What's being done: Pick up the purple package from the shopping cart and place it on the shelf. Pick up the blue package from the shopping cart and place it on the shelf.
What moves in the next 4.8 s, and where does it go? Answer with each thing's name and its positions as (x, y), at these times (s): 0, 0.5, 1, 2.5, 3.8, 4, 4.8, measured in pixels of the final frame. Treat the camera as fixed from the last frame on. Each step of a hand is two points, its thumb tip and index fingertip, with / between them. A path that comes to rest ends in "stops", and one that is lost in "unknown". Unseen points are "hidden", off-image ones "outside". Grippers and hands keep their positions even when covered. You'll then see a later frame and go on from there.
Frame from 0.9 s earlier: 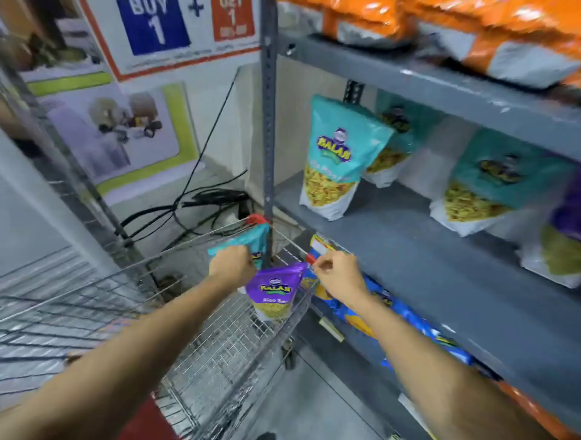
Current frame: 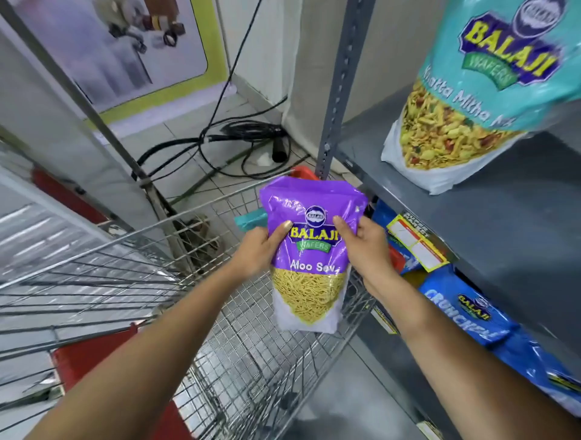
purple Balaji Aloo Sev package: (311, 252) outside outside hidden outside stops
teal Balaji Khatta Mitha package: (252, 220) (252, 220) (252, 220) (280, 227) outside outside outside
left hand: (288, 224)/(288, 247) (567, 198)/(462, 232) unknown
right hand: (333, 215)/(333, 222) outside unknown

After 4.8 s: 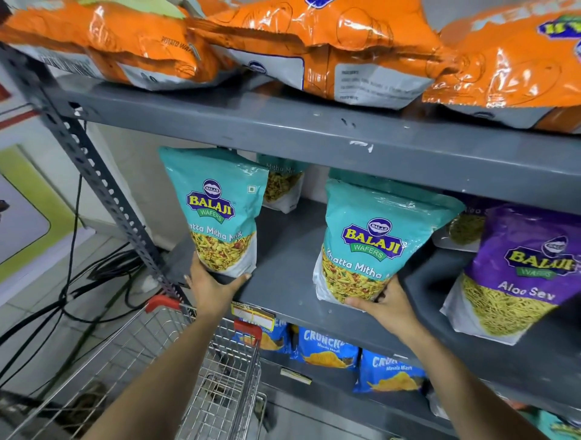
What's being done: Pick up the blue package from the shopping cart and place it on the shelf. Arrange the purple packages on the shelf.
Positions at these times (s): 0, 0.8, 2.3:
left hand: (251, 274)/(205, 248) (488, 360)/(441, 302) (514, 350)/(470, 299)
right hand: (345, 304)/(368, 267) outside outside

